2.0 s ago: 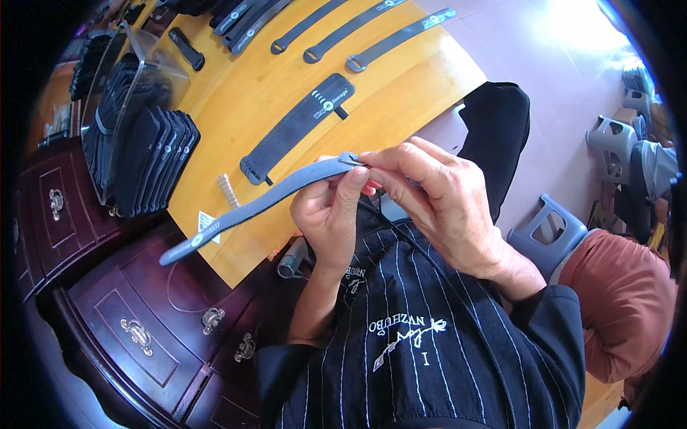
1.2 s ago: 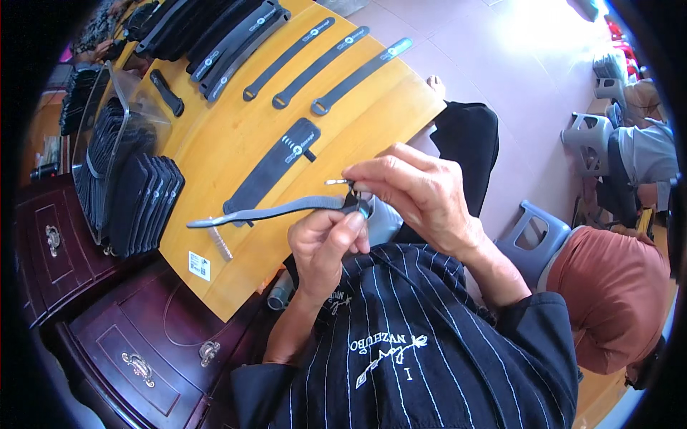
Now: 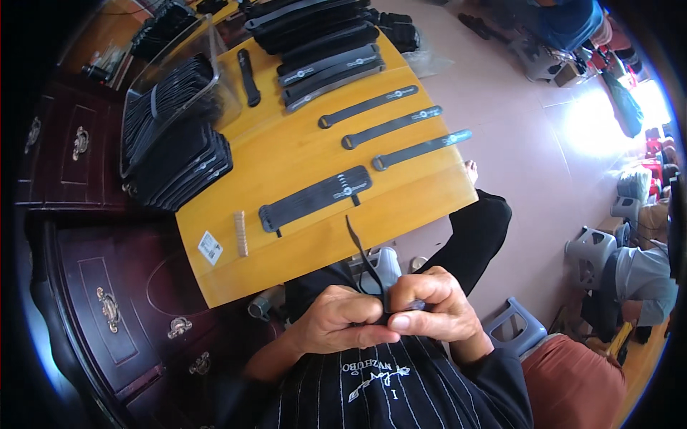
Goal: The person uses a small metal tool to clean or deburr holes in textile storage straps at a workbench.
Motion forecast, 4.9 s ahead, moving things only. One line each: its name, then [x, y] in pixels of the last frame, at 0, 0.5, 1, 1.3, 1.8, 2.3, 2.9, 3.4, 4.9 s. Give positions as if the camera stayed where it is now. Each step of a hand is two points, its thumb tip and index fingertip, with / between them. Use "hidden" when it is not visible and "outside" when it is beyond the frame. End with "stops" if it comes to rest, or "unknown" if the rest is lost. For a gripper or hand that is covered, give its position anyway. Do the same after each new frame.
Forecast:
small metal tool with purple handle: [413, 307] [554, 243] [489, 206] [442, 185] [392, 181] [369, 284] [404, 235] [416, 207] [410, 187]
dark gray storage strap: [370, 268] [427, 314] [369, 308] [367, 317] [357, 296] [349, 288] [324, 260] [329, 236] [319, 217]
dark gray storage strap: [371, 270] [521, 259] [534, 200] [505, 190] [442, 172] [411, 171] stops
left hand: [395, 341]/[362, 332] [370, 347]/[344, 348] [344, 353]/[324, 348] [335, 337]/[311, 338] [326, 311]/[320, 298] [315, 296]/[317, 286] [275, 271]/[277, 258] [263, 258]/[264, 252] [272, 238]/[264, 232]
right hand: [389, 325]/[404, 323] [567, 221]/[561, 225] [555, 197]/[553, 197] [440, 190]/[453, 192] [388, 186]/[405, 188] [355, 299]/[356, 276] [382, 253]/[394, 245] [388, 223]/[397, 218] [387, 197]/[395, 184]

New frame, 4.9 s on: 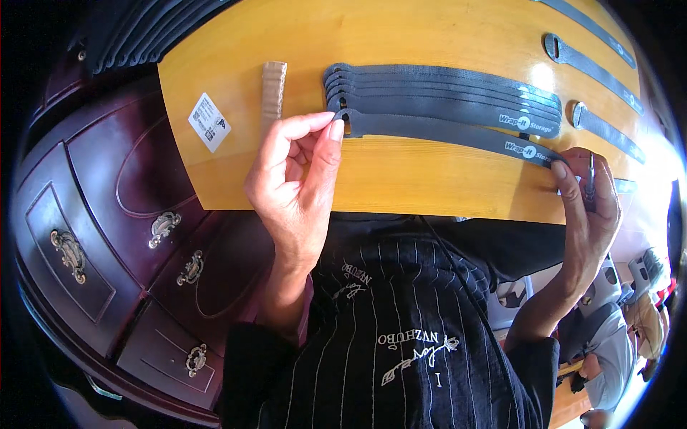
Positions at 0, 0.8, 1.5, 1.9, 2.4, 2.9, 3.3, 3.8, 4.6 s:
small metal tool with purple handle: [590, 184] [590, 173] [586, 169] [573, 155] [567, 150] [575, 148] [573, 145] [525, 114] [529, 217]
dark gray storage strap: [451, 132] [448, 122] [448, 123] [452, 122] [452, 122] [448, 122] [439, 118] [443, 117] [446, 114]
dark gray storage strap: [623, 186] [623, 186] [623, 186] [623, 186] [623, 186] [623, 186] [623, 186] [623, 186] [581, 226]
left hand: [339, 132]/[328, 117] [336, 122]/[322, 113] [332, 120]/[319, 116] [324, 115]/[311, 113] [325, 117]/[311, 117] [332, 118]/[315, 115] [333, 118]/[321, 116] [356, 106]/[347, 100] [488, 220]/[506, 189]
right hand: [556, 166]/[569, 153] [554, 155]/[568, 154] [551, 155]/[563, 151] [543, 152]/[556, 148] [542, 149]/[559, 144] [547, 140]/[564, 144] [543, 137]/[559, 138] [507, 118]/[529, 128] [514, 220]/[529, 209]

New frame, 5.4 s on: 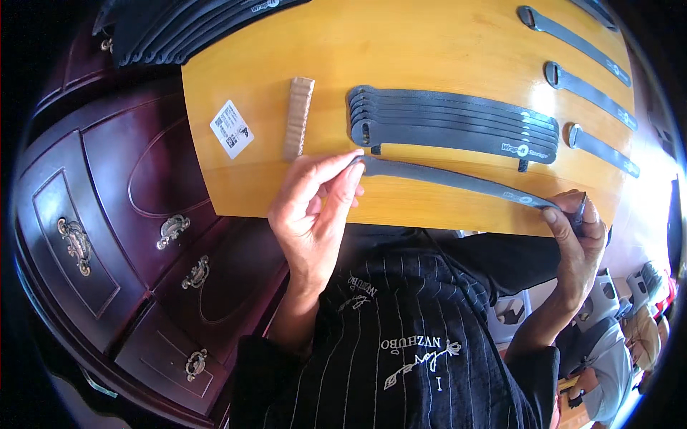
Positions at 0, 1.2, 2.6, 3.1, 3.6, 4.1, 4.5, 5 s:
small metal tool with purple handle: [580, 212] [589, 189] [565, 176] [570, 167] [524, 172] outside [627, 351] [643, 257]
dark gray storage strap: [462, 180] [454, 152] [462, 150] [458, 147] stops
left hand: [358, 174]/[353, 156] [360, 146]/[346, 141] [349, 141]/[332, 138] [355, 140]/[341, 136] [376, 144]/[369, 136] [386, 155]/[387, 143] [519, 181]/[525, 171] [556, 136]/[561, 110]
right hand: [540, 215]/[551, 207] [554, 182]/[558, 183] [538, 166]/[548, 171] [543, 163]/[552, 161] [514, 169]/[528, 170] [581, 376]/[575, 381] unknown

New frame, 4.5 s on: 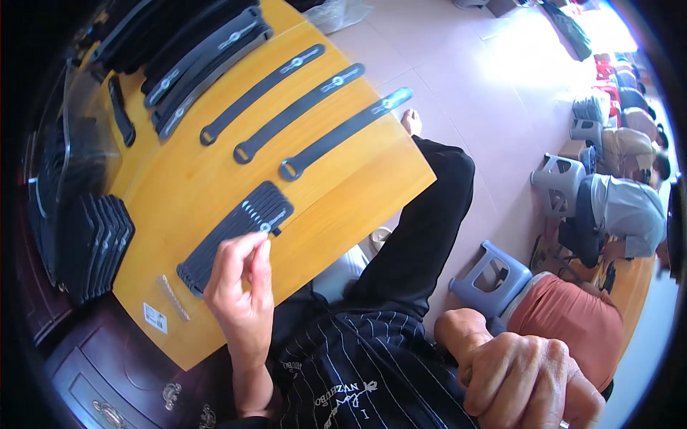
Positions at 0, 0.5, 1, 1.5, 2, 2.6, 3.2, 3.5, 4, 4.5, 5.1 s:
small metal tool with purple handle: [510, 248] [464, 142] [435, 98] [444, 213] [379, 214] [354, 202] [344, 184] [342, 184] [338, 190] [328, 192] [326, 193]
dark gray storage strap: [343, 131] [343, 131] [341, 139] [329, 275] [266, 282] [244, 268] [237, 263] [235, 263] [237, 262] [240, 253] [242, 253]
left hand: [262, 248]/[258, 240] [286, 180]/[271, 162] [284, 179]/[277, 167] [268, 311]/[261, 302] [221, 319]/[219, 311] [209, 299]/[202, 297] [206, 295]/[199, 296] [206, 294]/[199, 296] [205, 294]/[200, 299] stops

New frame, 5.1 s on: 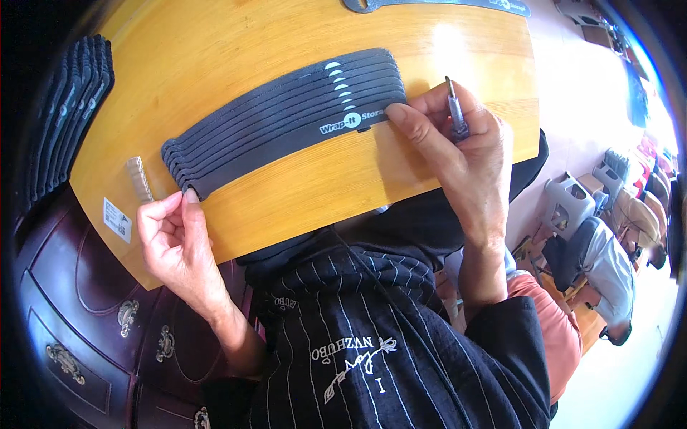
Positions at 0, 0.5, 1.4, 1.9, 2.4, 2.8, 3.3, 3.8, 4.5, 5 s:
small metal tool with purple handle: [455, 109] [459, 106] [454, 92] [338, 110] [449, 9] [507, 178] [408, 258] [443, 253] [490, 245] [504, 192]
dark gray storage strap: [445, 1] [445, 1] [445, 1] [445, 1] [445, 1] [477, 148] [376, 260] [389, 290] [360, 258] [323, 202]
left hand: [190, 193]/[181, 201] [194, 193]/[184, 199] [189, 198]/[179, 200] [197, 164]/[212, 167] [199, 170]/[214, 167] [248, 204]/[242, 175] [311, 270]/[316, 257] [347, 297]/[351, 286] [254, 279]/[258, 264] [226, 241]/[218, 227]
right hand: [394, 117]/[408, 115] [397, 116]/[411, 113] [398, 107]/[420, 109] [309, 124]/[348, 125] [441, 9]/outside [484, 167]/[495, 155] [399, 264]/[403, 247] [661, 276]/[671, 251] [444, 251]/[445, 238] [446, 183]/[447, 173]

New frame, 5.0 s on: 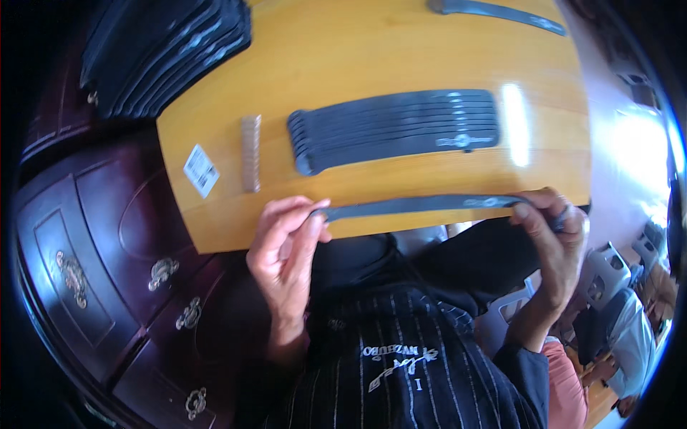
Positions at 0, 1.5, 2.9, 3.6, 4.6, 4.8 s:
small metal tool with purple handle: [560, 219] [550, 168] [524, 158] [530, 142] [471, 113] [486, 11]
dark gray storage strap: [421, 204] [399, 160] [409, 156] [397, 157] [411, 151] [411, 151]
left hand: [318, 219]/[317, 204] [306, 174]/[291, 168] [295, 174]/[282, 170] [305, 173]/[292, 173] [337, 170]/[337, 164] [318, 162]/[325, 157]
right hand: [516, 208]/[518, 201] [512, 162]/[512, 162] [488, 153]/[499, 155] [494, 144]/[507, 142] [455, 122]/[471, 131] [476, 17]/[483, 5]

